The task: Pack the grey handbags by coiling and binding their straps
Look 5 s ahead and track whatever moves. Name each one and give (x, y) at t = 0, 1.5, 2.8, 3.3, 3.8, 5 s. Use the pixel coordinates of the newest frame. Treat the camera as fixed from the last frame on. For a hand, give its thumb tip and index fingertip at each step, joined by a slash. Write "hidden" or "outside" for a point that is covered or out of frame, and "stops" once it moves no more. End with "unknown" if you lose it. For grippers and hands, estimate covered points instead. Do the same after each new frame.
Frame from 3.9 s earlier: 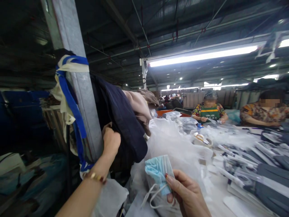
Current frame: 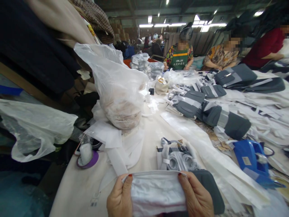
blue and white face mask: (157, 193) (148, 184) hidden hidden hidden hidden
left hand: (129, 176)/(131, 178) (157, 182)/(159, 171) unknown
right hand: (180, 176)/(175, 180) (170, 175)/(167, 181) unknown

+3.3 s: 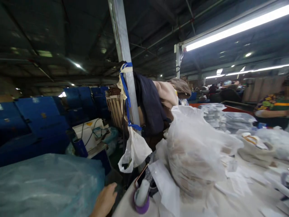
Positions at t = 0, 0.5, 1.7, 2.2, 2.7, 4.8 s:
dark navy cloth: (150, 104) (150, 104) (154, 107) (154, 106) (152, 109) (163, 113)
left hand: (119, 188)/(122, 184) (147, 118)/(146, 116) unknown

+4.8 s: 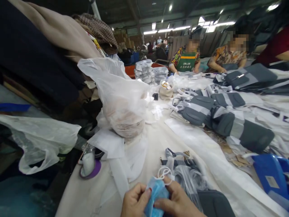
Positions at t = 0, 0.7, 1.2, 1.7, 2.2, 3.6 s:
blue face mask: (156, 196) (162, 191) outside outside outside outside
right hand: (154, 201)/(154, 188) (171, 200)/(173, 208) outside outside outside outside

